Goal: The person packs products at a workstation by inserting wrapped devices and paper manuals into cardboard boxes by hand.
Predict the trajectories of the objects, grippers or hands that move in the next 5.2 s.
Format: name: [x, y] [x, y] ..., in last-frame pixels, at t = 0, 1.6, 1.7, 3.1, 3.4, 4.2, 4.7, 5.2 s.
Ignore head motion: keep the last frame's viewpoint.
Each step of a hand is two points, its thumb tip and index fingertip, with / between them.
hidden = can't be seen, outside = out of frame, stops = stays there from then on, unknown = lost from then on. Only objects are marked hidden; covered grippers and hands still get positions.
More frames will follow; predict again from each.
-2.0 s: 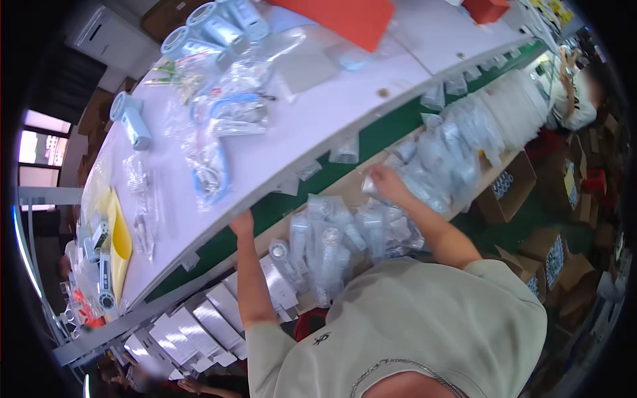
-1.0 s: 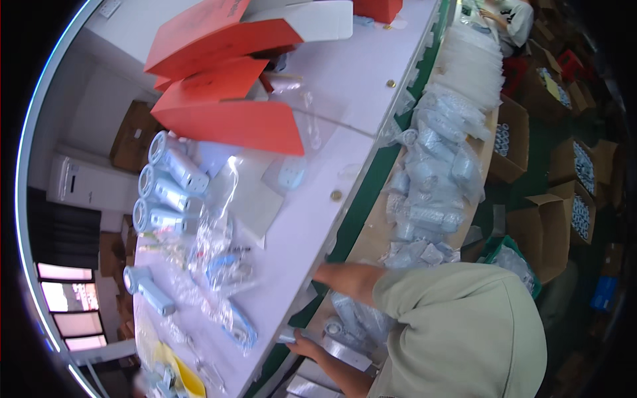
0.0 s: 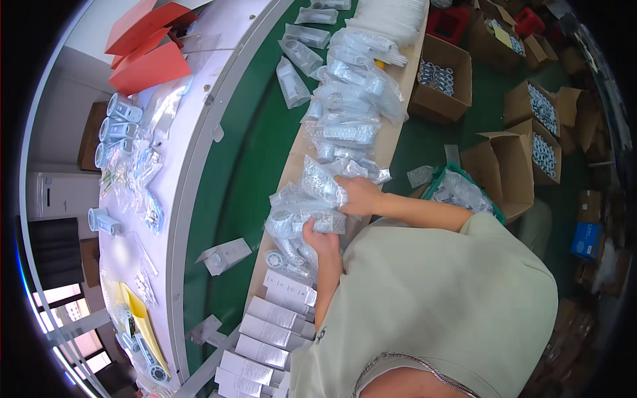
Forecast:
white cardboard box: hidden [243, 367] [241, 366] [306, 255] [296, 258] [262, 267] [213, 218] [210, 226]
white cardboard box: hidden [262, 344] [262, 344] [262, 344] [262, 344] [262, 344] [256, 348] [328, 264]
bubble-wrapped handheld fan: hidden [286, 124] [288, 122] [311, 239] hidden hidden hidden hidden
bubble-wrapped handheld fan: hidden hidden hidden [266, 128] [266, 128] [266, 128] [266, 151] [266, 172]
left hand: [309, 220]/[307, 205] [258, 365]/[249, 382] [259, 364]/[249, 381] [297, 272]/[294, 253] unknown
right hand: [340, 210]/[336, 183] [264, 123]/[275, 102] [269, 123]/[279, 101] [300, 211]/[290, 210] [291, 163]/[286, 167] [283, 231]/[283, 232] [236, 188]/[231, 189] [253, 170]/[262, 155]

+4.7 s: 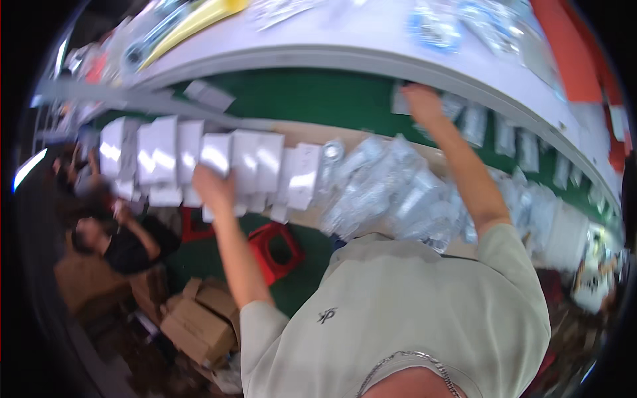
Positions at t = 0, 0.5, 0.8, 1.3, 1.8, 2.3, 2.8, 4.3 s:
white cardboard box: [215, 157] [355, 229] [353, 219] [326, 186] [331, 214] [341, 210] [345, 190] hidden
bubble-wrapped handheld fan: [438, 121] [414, 122] [439, 130] [385, 214] [343, 215] [350, 213] [375, 191] hidden
bubble-wrapped handheld fan: [463, 124] [463, 124] [463, 124] [463, 124] [463, 124] [463, 124] [463, 124] [353, 92]
small bagged cable: hidden hidden hidden hidden hidden [437, 245] [434, 199] hidden
left hand: [226, 171]/[196, 164] [345, 257]/[321, 219] [340, 234]/[339, 209] [315, 183]/[333, 166] [297, 214]/[317, 198] [308, 206]/[326, 194] [332, 179]/[348, 166] [370, 114]/[355, 105]
right hand: [406, 99]/[403, 91] [417, 108]/[431, 115] [446, 139]/[440, 131] [400, 237]/[405, 212] [407, 238]/[403, 228] [437, 241]/[441, 244] [439, 209]/[441, 209] [407, 69]/[412, 56]

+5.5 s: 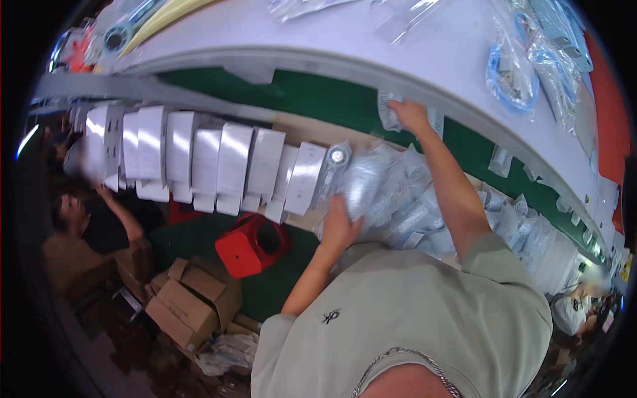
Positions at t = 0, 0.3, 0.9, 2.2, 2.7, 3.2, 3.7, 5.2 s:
white cardboard box: [235, 159] [239, 149] [334, 197] [328, 216] [317, 187] [352, 199] [510, 239] hidden
bubble-wrapped handheld fan: [390, 110] [418, 150] [399, 197] [360, 218] [351, 180] hidden hidden hidden
small bagged cable: [554, 208] [554, 208] [554, 208] [420, 97] [417, 117] [401, 204] hidden hidden
left hand: [358, 212]/[340, 192] [271, 166]/[240, 155] [341, 196]/[320, 177] [300, 214]/[322, 193] [298, 184]/[316, 166] [352, 197]/[365, 178] [393, 216]/[390, 201] [363, 102]/[346, 87]
right hand: [391, 101]/[399, 90] [417, 171]/[423, 151] [391, 199]/[385, 180] [419, 104]/[419, 97] [419, 117]/[422, 105] [392, 211]/[396, 202] [499, 248]/[503, 248] [484, 236]/[506, 227]

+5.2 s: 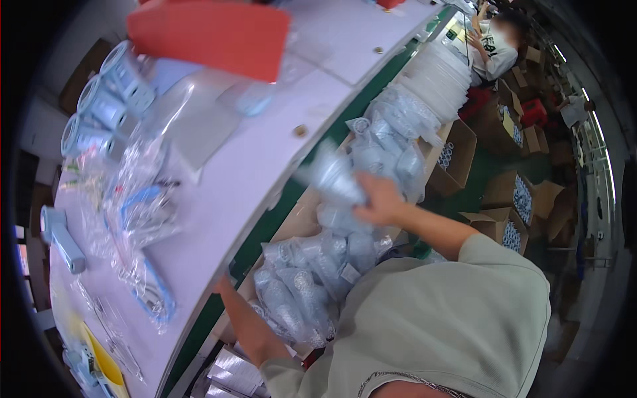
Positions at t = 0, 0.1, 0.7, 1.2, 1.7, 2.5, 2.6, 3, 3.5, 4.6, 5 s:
bubble-wrapped handheld fan: hidden hidden hidden hidden hidden hidden hidden hidden hidden [259, 227] [289, 288]
bunch of bubble-wrapped fans: [333, 176] [401, 117] [423, 95] hidden hidden hidden hidden hidden hidden hidden hidden
bunch of bubble-wrapped fans: hidden [223, 276] [261, 258] [449, 104] [424, 82] hidden hidden hidden hidden hidden hidden
bunch of bubble-wrapped fans: hidden hidden hidden hidden hidden hidden hidden [289, 152] hidden [412, 68] [421, 85]
left hand: [217, 261]/[203, 269] [211, 270]/[200, 276] [293, 283]/[261, 271] [432, 187]/[413, 153] [265, 261]/[252, 255] [187, 210]/[180, 213] [208, 204]/[183, 204] [212, 238]/[191, 249] [251, 215]/[232, 212] [271, 227]/[255, 218] [301, 287]/[281, 281]
right hand: [357, 203]/[357, 170] [398, 151]/[407, 125] [402, 149]/[400, 133] [434, 122]/[433, 112] [426, 100]/[438, 78] [295, 113]/[299, 99] [300, 121]/[304, 108] [279, 133]/[289, 123] [243, 155]/[256, 130] [409, 106]/[410, 90] [415, 104]/[426, 92]

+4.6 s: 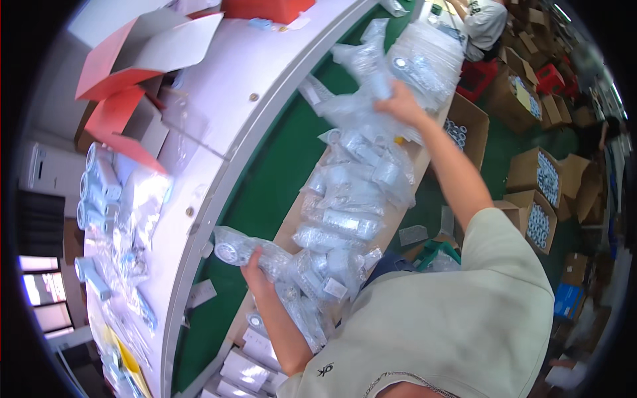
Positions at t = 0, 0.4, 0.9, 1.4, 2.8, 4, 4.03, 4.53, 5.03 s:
white cardboard box: hidden hidden hidden hidden [246, 369] [293, 303] [288, 303] [265, 319] [281, 333]
bubble-wrapped handheld fan: [249, 251] [279, 302] [300, 314] [273, 282] [310, 269] [314, 265] [319, 262] [326, 315] [290, 328]
bunch of bubble-wrapped fans: [366, 65] [391, 77] hidden hidden hidden hidden hidden hidden hidden
left hand: [257, 251]/[246, 243] [287, 301]/[274, 295] [305, 312]/[299, 308] [265, 311]/[264, 305] [259, 322]/[253, 325] [278, 302]/[274, 283] [273, 298]/[273, 279] [255, 308]/[259, 287] [258, 332]/[268, 314]
right hand: [371, 108]/[372, 88] [389, 100]/[400, 82] [351, 216]/[351, 189] [292, 294]/[278, 275] [326, 280]/[319, 272] [325, 292]/[321, 270] [330, 289]/[329, 267] [338, 331]/[339, 307] [321, 327]/[311, 320]

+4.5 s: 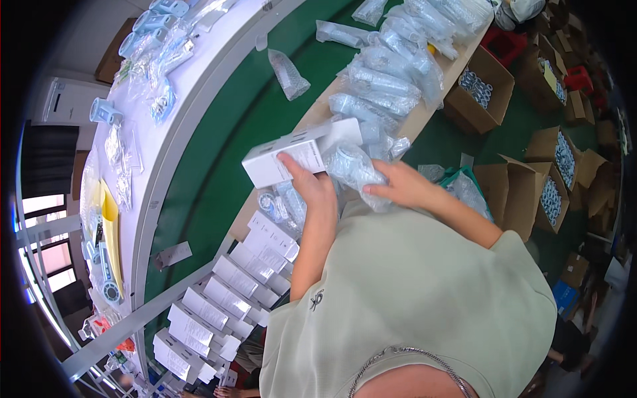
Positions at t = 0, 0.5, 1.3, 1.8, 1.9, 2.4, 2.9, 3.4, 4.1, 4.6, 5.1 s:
white cardboard box: [291, 157] [301, 187] [281, 187] [193, 167] [192, 168] [178, 206] stops
white cardboard box: [272, 237] [272, 237] [272, 237] [272, 237] [265, 224] [254, 231] [299, 234] [264, 238] [252, 235] [250, 230] [272, 256]
bubble-wrapped handheld fan: [356, 173] [312, 186] [322, 178] hidden hidden hidden hidden hidden hidden hidden hidden
bubble-wrapped handheld fan: [288, 75] [288, 75] [288, 75] [288, 75] [288, 75] [249, 118] [252, 130] [300, 184] [297, 219] [283, 216] [270, 247]
left hand: [279, 154]/[286, 142] [272, 194]/[287, 178] [279, 190]/[288, 176] [270, 217]/[251, 228] [273, 219]/[251, 229] [272, 227]/[253, 242] [300, 249]/[288, 235] [250, 253]/[248, 237] [242, 260]/[234, 234] [248, 255]/[240, 226] [267, 269]/[264, 250]
right hand: [368, 192]/[370, 169] [348, 187]/[338, 178] [329, 176]/[334, 173] [212, 141]/[207, 134] [201, 138]/[195, 131] [259, 121]/[275, 101] [260, 125]/[268, 124] [332, 185]/[315, 168] [321, 206]/[318, 203] [302, 200]/[299, 204] [292, 242]/[282, 240]

